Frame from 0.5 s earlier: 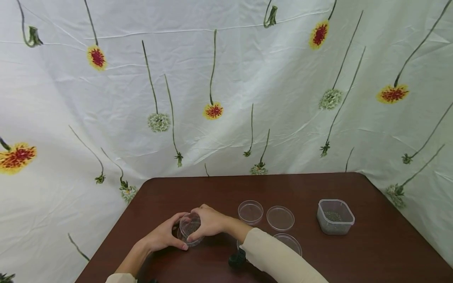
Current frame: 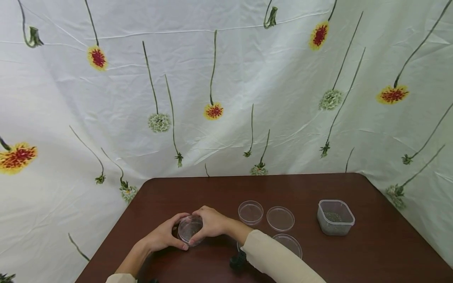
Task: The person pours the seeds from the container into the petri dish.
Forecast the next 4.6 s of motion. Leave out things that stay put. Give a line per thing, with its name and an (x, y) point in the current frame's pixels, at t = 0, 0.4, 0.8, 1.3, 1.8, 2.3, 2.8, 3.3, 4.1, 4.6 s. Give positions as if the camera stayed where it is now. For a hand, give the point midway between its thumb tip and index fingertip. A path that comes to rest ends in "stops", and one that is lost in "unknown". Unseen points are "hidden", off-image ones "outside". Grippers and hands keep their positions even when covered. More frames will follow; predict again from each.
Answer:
left hand: (181, 228) (181, 227) (180, 228) (181, 229) (182, 231) (182, 231) (178, 224) (179, 204) (192, 192) (204, 191)
right hand: (182, 227) (185, 228) (184, 230) (185, 230) (185, 231) (186, 227) (191, 217) (202, 206) (226, 195) (242, 190)

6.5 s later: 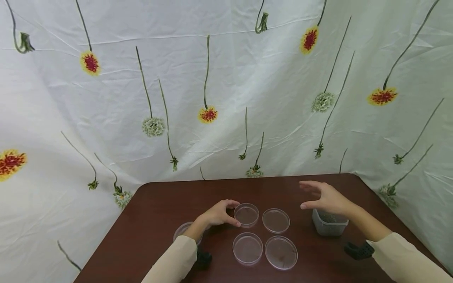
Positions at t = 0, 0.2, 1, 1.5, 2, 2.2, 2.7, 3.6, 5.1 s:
square plastic seed container: (330, 222) (330, 222) (330, 222) (330, 222) (330, 219) (331, 219) (329, 217) (317, 203) (286, 187)
right hand: (291, 193) (296, 193) (313, 199) (318, 209) (320, 210) (320, 211) (318, 210) (306, 197) (275, 182)

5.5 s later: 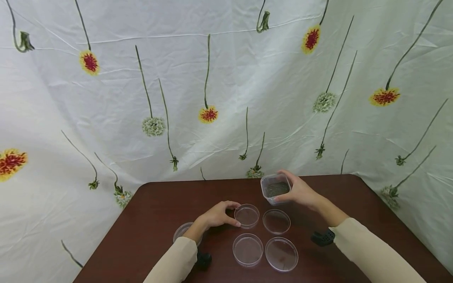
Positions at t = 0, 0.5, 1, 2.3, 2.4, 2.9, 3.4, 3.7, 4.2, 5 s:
square plastic seed container: (275, 189) (264, 189) (256, 193) (251, 198) stops
right hand: (266, 184) (254, 186) (245, 191) (240, 197) stops

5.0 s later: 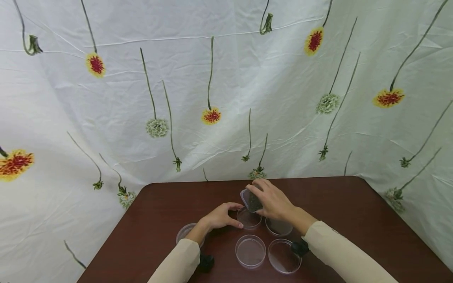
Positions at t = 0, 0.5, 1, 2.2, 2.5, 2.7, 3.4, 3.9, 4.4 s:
square plastic seed container: (253, 200) (253, 199) (254, 199) (254, 193) (254, 192) (254, 191) (255, 194) (266, 194) (287, 194)

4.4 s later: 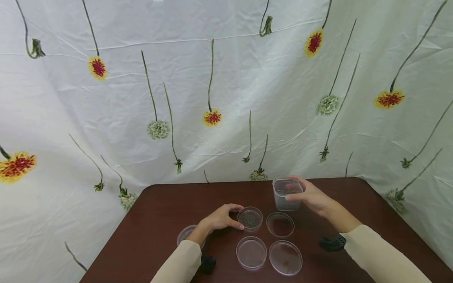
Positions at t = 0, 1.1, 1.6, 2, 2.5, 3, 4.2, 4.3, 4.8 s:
square plastic seed container: (288, 195) (328, 212) (334, 214) stops
right hand: (277, 186) (317, 202) (324, 205) (324, 204) (325, 194) (323, 186) (279, 193) (276, 196) (270, 210)

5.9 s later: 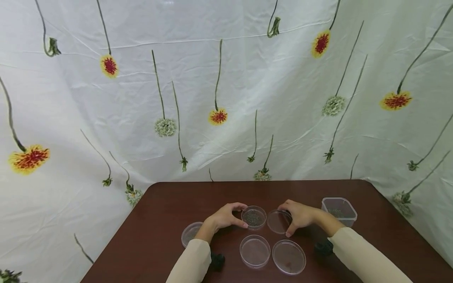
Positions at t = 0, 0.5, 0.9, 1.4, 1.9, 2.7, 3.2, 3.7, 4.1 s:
clear round petri dish lid: (280, 222) (277, 214) (271, 212) (267, 210) (262, 211) (254, 215) stops
right hand: (273, 222) (268, 213) (261, 207) (256, 206) (248, 207) (245, 212) stops

